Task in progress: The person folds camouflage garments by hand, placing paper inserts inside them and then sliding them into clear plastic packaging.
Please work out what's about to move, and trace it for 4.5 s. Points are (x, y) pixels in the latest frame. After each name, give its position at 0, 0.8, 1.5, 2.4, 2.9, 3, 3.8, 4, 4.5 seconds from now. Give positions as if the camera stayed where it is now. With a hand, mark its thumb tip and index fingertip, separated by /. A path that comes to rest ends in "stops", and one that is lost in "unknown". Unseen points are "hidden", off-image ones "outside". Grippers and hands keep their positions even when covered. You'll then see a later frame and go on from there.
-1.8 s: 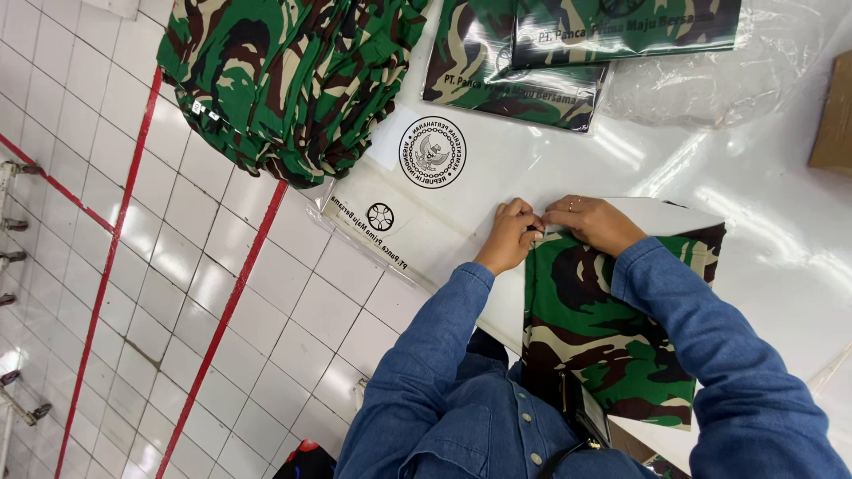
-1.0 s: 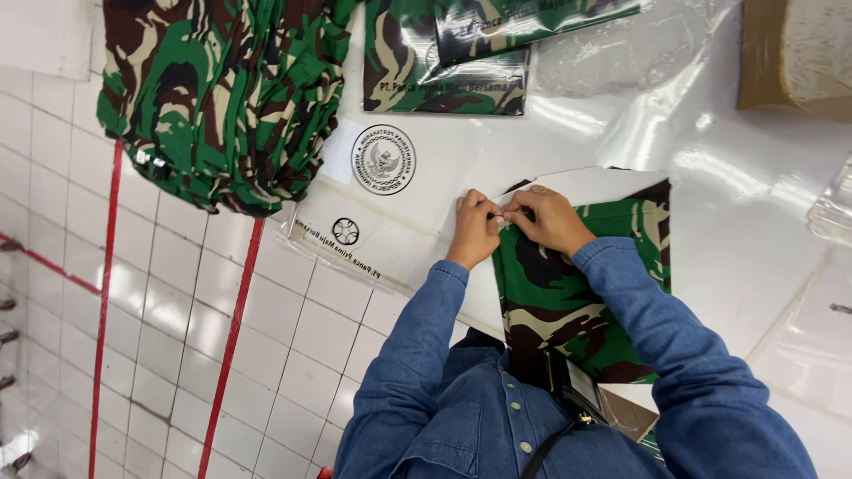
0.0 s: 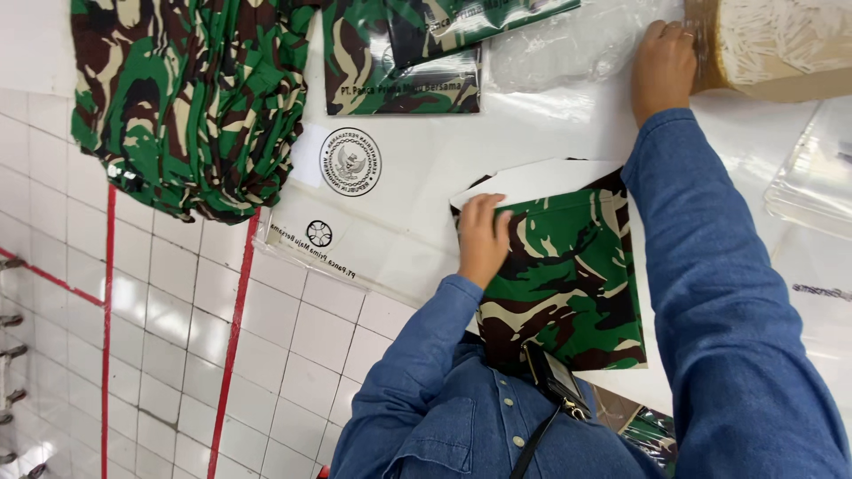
folded camouflage shirt: (559, 273) (552, 271) (559, 272) (555, 266) (542, 276) (554, 269) (564, 267) stops
clear printed plastic bag: (339, 200) (339, 200) (339, 200) (339, 200) (339, 200) (339, 200) (339, 200) (339, 194) (441, 251)
left hand: (506, 218)/(505, 204) (582, 190)/(578, 196) (585, 185)/(589, 186) (473, 211)/(467, 213) (471, 258)/(454, 232) (521, 276)/(493, 240) (279, 303)/(270, 285) (332, 277)/(319, 236) (406, 317)/(410, 279)
right hand: (670, 39)/(663, 24) (593, 184)/(595, 176) (589, 190)/(590, 192) (468, 211)/(471, 211) (542, 250)/(541, 223) (564, 268)/(587, 234) (345, 291)/(312, 274) (397, 264)/(376, 257) (480, 295)/(521, 273)

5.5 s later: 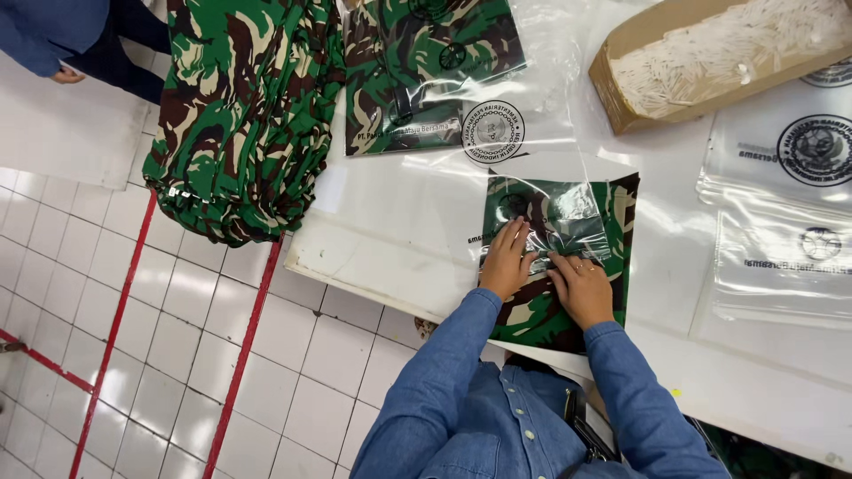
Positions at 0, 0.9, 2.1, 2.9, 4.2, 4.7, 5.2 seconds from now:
folded camouflage shirt: (559, 263) (559, 263) (564, 266) (553, 271) (535, 236) stops
clear printed plastic bag: (513, 160) (523, 143) (541, 88) (550, 179) (537, 247) (541, 237) (532, 237)
left hand: (542, 252)/(533, 222) (484, 251)/(473, 213) (510, 198)/(480, 179) (482, 270)/(489, 282) (499, 339)/(499, 348) (502, 336)/(498, 340) (488, 338)/(484, 336)
right hand: (547, 275)/(548, 259) (588, 233)/(584, 197) (639, 171)/(621, 144) (637, 296)/(631, 275) (625, 310)/(640, 318) (503, 348)/(505, 346) (646, 380)/(657, 388)

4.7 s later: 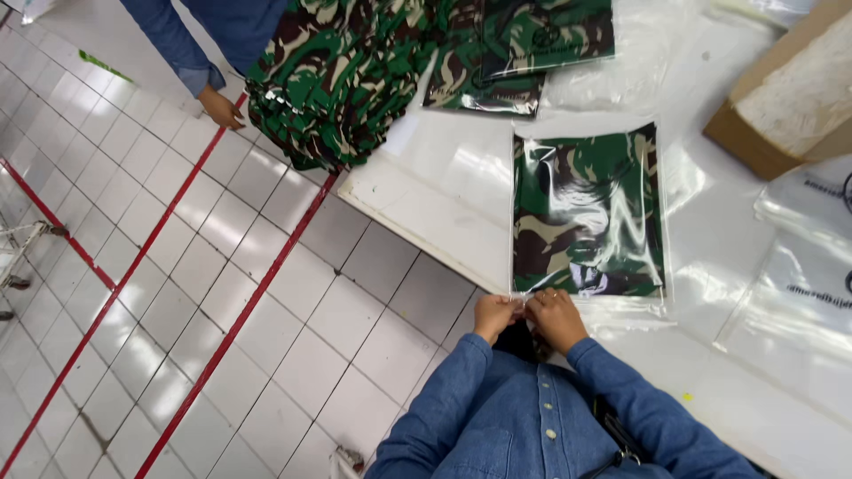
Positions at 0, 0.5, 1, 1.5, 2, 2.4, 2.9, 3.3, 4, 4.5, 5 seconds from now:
folded camouflage shirt: (588, 213) (580, 217) (584, 215) (587, 217) (587, 203) (611, 150) (546, 35) (534, 71) outside hidden hidden
clear printed plastic bag: (588, 220) (579, 224) (587, 225) (590, 215) (587, 199) (604, 136) (537, 22) (525, 53) outside hidden hidden
left hand: (526, 303)/(521, 308) (511, 304)/(507, 305) (518, 310)/(537, 303) (526, 285)/(521, 295) (550, 272)/(517, 254) (504, 133)/(503, 149) (494, 37)/(472, 42) (470, 54)/(448, 68) outside (258, 71)/(244, 57) (342, 96)/(330, 61)
right hand: (525, 313)/(527, 312) (660, 376)/(669, 387) (642, 341)/(651, 311) (654, 299)/(662, 307) (586, 267)/(611, 239) (651, 114)/(654, 84) (560, 38)/(608, 51) (544, 96)/(580, 92) unknown

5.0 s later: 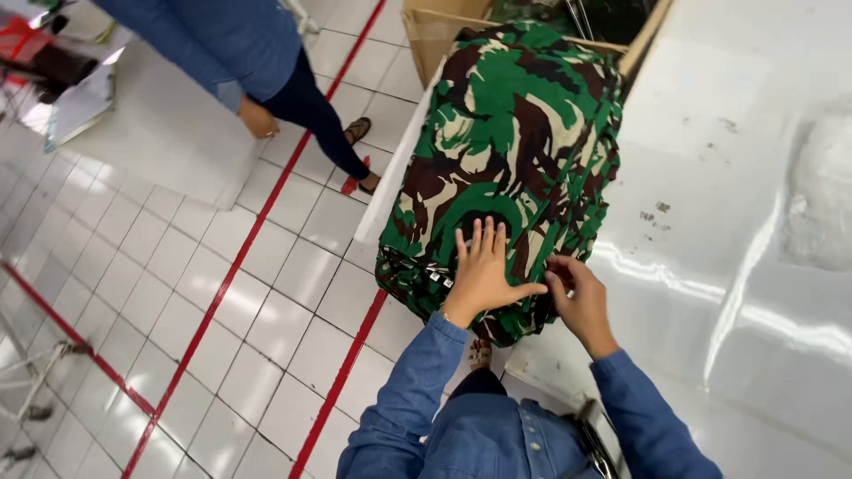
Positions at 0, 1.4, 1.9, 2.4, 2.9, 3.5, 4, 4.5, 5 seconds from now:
bunch of camouflage shirts: (506, 173) (512, 183) (506, 191) (501, 181) (500, 179) (499, 190) (501, 180) (503, 184) (512, 201)
left hand: (540, 289)/(503, 232) (498, 207)/(495, 213) (452, 210)/(434, 165) (505, 206)/(496, 205) (530, 227)/(516, 210) (512, 204)/(504, 209) (537, 228)/(518, 214) (504, 196)/(491, 205) (528, 133)/(580, 81)
right hand: (555, 282)/(555, 269) (468, 257)/(468, 226) (528, 281)/(552, 269) (536, 273)/(546, 253) (550, 256)/(577, 247) (545, 269)/(567, 260) (493, 242)/(494, 232) (538, 240)/(538, 227) (514, 237)/(543, 240)

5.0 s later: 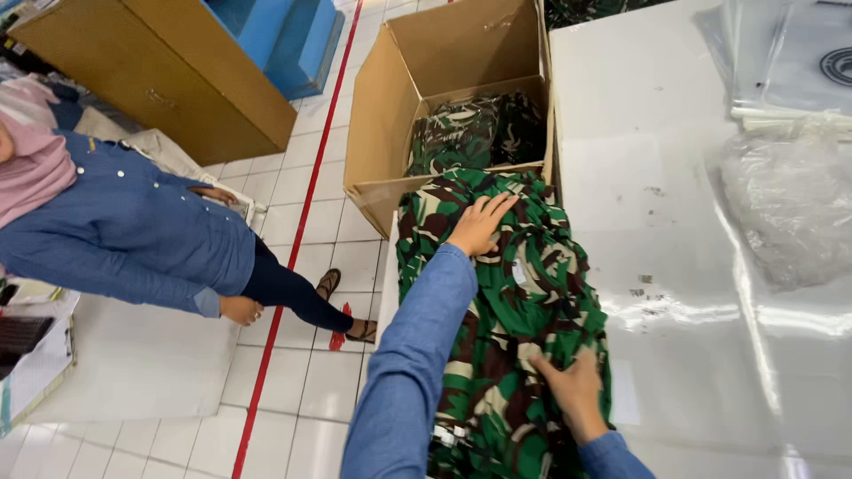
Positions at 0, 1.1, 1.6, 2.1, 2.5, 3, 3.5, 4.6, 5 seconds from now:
bunch of camouflage shirts: (506, 313) (748, 314) outside outside outside outside stops
left hand: (496, 253)/(520, 200) (495, 51)/(493, 12) outside outside (738, 320)/(760, 302) outside outside outside outside

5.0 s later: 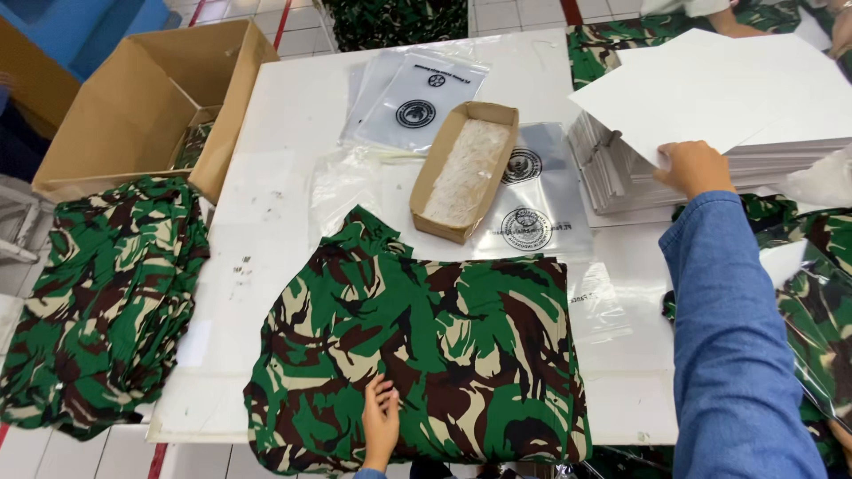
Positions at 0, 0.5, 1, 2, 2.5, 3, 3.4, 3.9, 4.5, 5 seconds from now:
bunch of camouflage shirts: (419, 353) (419, 353) (419, 353) (419, 353) (419, 353) (419, 353) (419, 353) (407, 323) (410, 343) (415, 366)
white paper insert: (679, 100) (671, 95) (564, 140) (342, 351) (336, 349) (324, 346) (332, 344) (327, 341) (321, 388) (321, 388)
left hand: (394, 396)/(384, 381) (379, 392)/(369, 377) (379, 369)/(386, 360) (315, 412)/(325, 417) (316, 418)/(327, 420) (306, 403)/(309, 428) (324, 349)/(306, 324) (330, 352)/(309, 326) (317, 359)/(330, 346) (317, 362)/(322, 366)
right hand: (654, 179)/(657, 155) (637, 157)/(652, 151) (645, 228)/(612, 209) (368, 316)/(366, 296) (360, 316)/(356, 297) (362, 317)/(360, 298) (366, 319)/(365, 303) (354, 219)/(355, 212) (332, 454)/(332, 453) (380, 372)/(371, 363)

